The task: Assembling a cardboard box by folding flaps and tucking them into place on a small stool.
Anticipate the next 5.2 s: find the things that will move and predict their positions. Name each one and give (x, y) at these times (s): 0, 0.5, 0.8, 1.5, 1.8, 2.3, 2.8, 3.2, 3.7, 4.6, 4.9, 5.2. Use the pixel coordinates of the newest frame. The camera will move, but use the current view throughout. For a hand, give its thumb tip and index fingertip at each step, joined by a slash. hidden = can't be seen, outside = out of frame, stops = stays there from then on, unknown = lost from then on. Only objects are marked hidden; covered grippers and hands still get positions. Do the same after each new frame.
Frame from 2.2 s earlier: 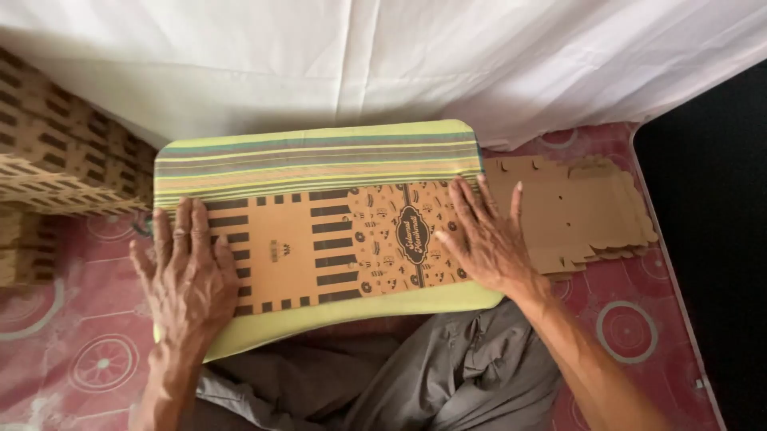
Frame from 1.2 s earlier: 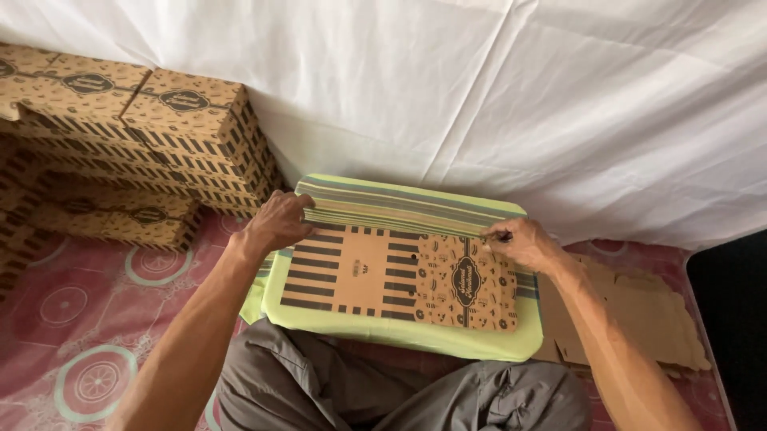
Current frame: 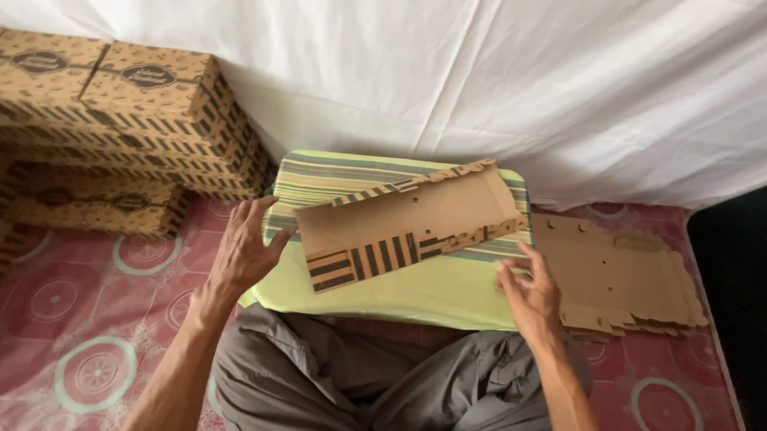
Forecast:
printed cardboard box: (410, 221) (404, 232) (386, 229) (390, 210) (387, 211) (389, 212) (391, 213) (392, 214) (390, 211) stops
left hand: (290, 232)/(276, 199) (289, 241)/(288, 241) (289, 305)/(288, 296) (379, 252)/(343, 239) (357, 248)/(338, 227) (324, 252)/(310, 232) (328, 227)/(310, 198) (328, 209)/(331, 198) (333, 203)/(326, 210) (330, 215)/(321, 180) (354, 308)/(329, 243) (352, 298)/(326, 251)
right hand: (500, 267)/(520, 246) (472, 244)/(469, 236) (462, 216)/(456, 202) (396, 255)/(428, 218) (412, 251)/(428, 215) (458, 254)/(473, 225) (454, 223)/(467, 194) (449, 224)/(444, 201) (446, 218)/(451, 216) (441, 224)/(444, 197) (410, 318)/(421, 263) (415, 298)/(440, 251)

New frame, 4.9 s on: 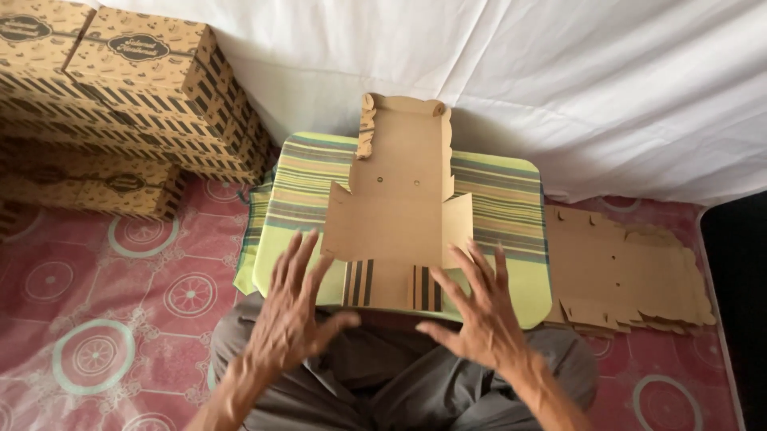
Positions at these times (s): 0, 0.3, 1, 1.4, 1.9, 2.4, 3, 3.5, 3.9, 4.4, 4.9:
left hand: (359, 317)/(331, 247) (356, 305)/(328, 254) (383, 270)/(374, 271) (382, 254)/(368, 276) (359, 237)/(355, 250) (366, 272)/(351, 263) (372, 265)/(363, 263) (372, 266)/(372, 272) (370, 265)/(375, 278) (367, 259)/(375, 268) (367, 185)/(354, 201)
right hand: (419, 327)/(431, 267) (424, 305)/(454, 256) (477, 240)/(475, 234) (380, 288)/(382, 271) (379, 276)/(385, 276) (381, 273)/(388, 273) (387, 270)/(386, 271) (398, 266)/(391, 261) (396, 263)/(387, 257) (398, 256)/(394, 254) (366, 273)/(376, 253)

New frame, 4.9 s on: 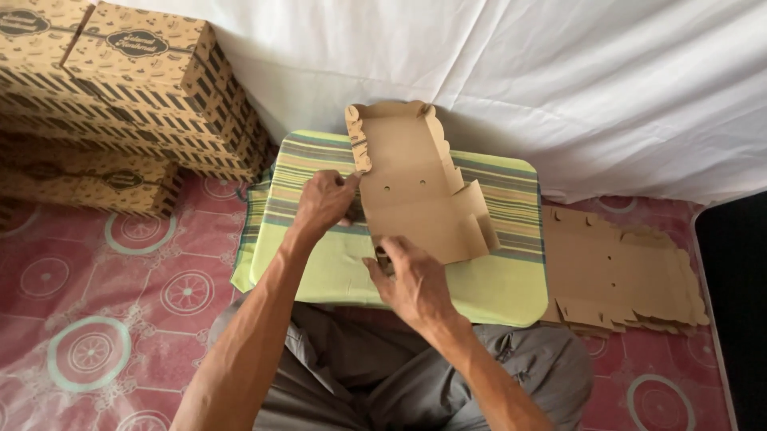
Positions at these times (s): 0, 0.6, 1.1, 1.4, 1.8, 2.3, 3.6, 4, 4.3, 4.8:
printed cardboard box: (410, 201) (411, 198) (413, 199) (414, 201) (423, 206) stops
left hand: (367, 181)/(354, 197) (368, 166)/(354, 174) (365, 166)/(353, 171) (368, 183)/(358, 193) (372, 208)/(356, 196) (378, 208)/(362, 202) (371, 221)/(356, 221) stops
right hand: (365, 265)/(375, 246) (371, 257)/(373, 242) (373, 257)/(376, 241) (369, 259)/(376, 239) (389, 229)/(392, 215) (384, 215)/(381, 203) (383, 216)/(385, 215) (380, 216)/(383, 215) (377, 216)/(381, 214) (383, 214)/(387, 215)

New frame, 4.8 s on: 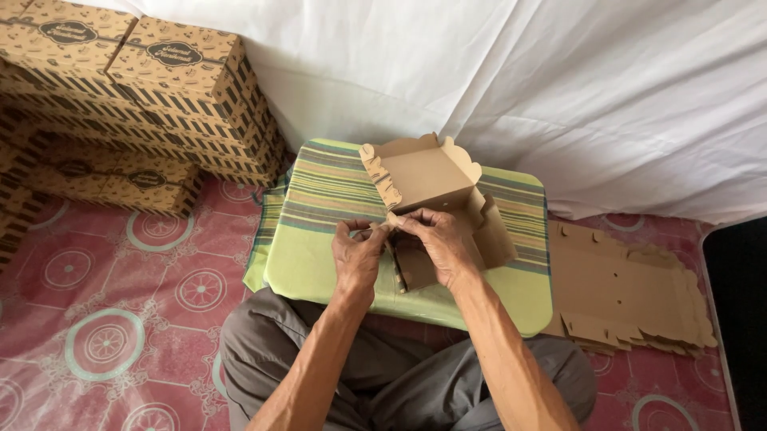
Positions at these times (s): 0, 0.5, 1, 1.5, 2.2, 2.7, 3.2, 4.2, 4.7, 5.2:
printed cardboard box: (436, 214) (437, 217) (433, 216) (396, 203) (400, 203) (403, 202) (402, 204) (405, 203) stops
left hand: (384, 226)/(370, 225) (390, 225)/(377, 225) (406, 223)/(385, 247) (350, 193)/(340, 186) (442, 262)/(431, 259) (437, 256)/(428, 260) (434, 257)/(424, 262) (440, 256)/(431, 260) (433, 257)/(425, 257) (427, 256)/(423, 262)
right hand: (395, 221)/(399, 222) (393, 220)/(396, 223) (398, 229)/(399, 232) (489, 252)/(490, 247) (448, 263)/(450, 258) (443, 264)/(449, 262) (446, 263)/(454, 264) (440, 260)/(447, 261) (441, 260)/(449, 271) (456, 263)/(448, 278)

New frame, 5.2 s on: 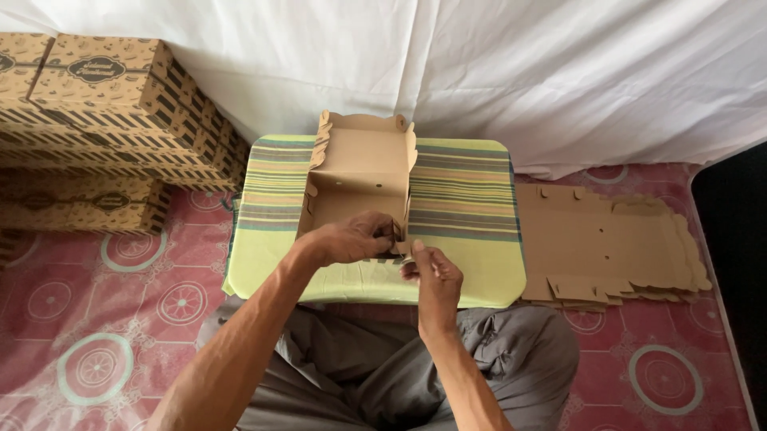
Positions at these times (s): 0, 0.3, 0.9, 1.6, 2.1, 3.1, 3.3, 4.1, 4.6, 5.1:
left hand: (387, 240)/(385, 246) (393, 243)/(389, 249) (417, 178)/(392, 195) (396, 209)/(391, 210) (394, 215)/(390, 215) (397, 223)/(394, 223) (397, 223)/(394, 224) (397, 214)/(394, 218) (397, 210)/(395, 214) (384, 215)/(379, 215)
right hand: (416, 243)/(410, 260) (407, 247)/(398, 249) (405, 207)/(416, 198) (405, 208)/(417, 202) (404, 210)/(418, 202) (404, 215)/(415, 205) (403, 215)/(414, 205) (406, 216)/(415, 205) (405, 213)/(411, 205) (418, 201)/(412, 214)

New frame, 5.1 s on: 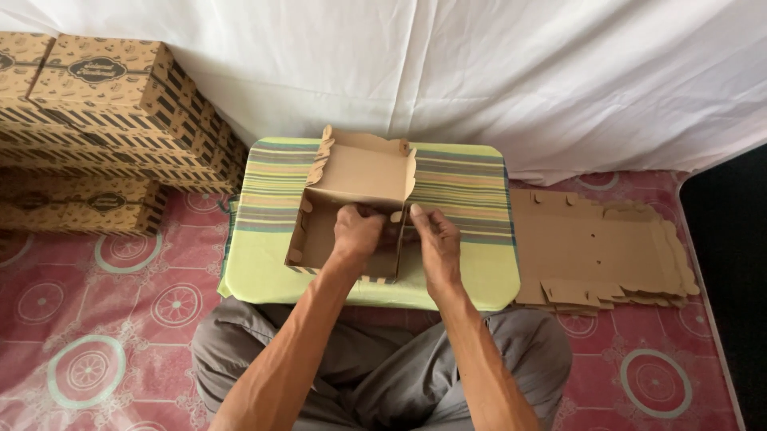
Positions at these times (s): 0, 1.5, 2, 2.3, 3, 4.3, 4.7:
printed cardboard box: (354, 206) (366, 203) (364, 207) (364, 204) (370, 215) stops
left hand: (382, 219)/(376, 219) (317, 210)/(314, 217) (328, 254)/(308, 265) (336, 257)/(310, 258) (337, 226)/(318, 221) (288, 169)/(282, 138) (292, 156)/(285, 135)
right hand: (415, 205)/(410, 218) (412, 206)/(420, 222) (400, 257)/(436, 257) (399, 256)/(431, 254) (406, 208)/(425, 221) (421, 177)/(422, 165) (424, 179)/(420, 182)

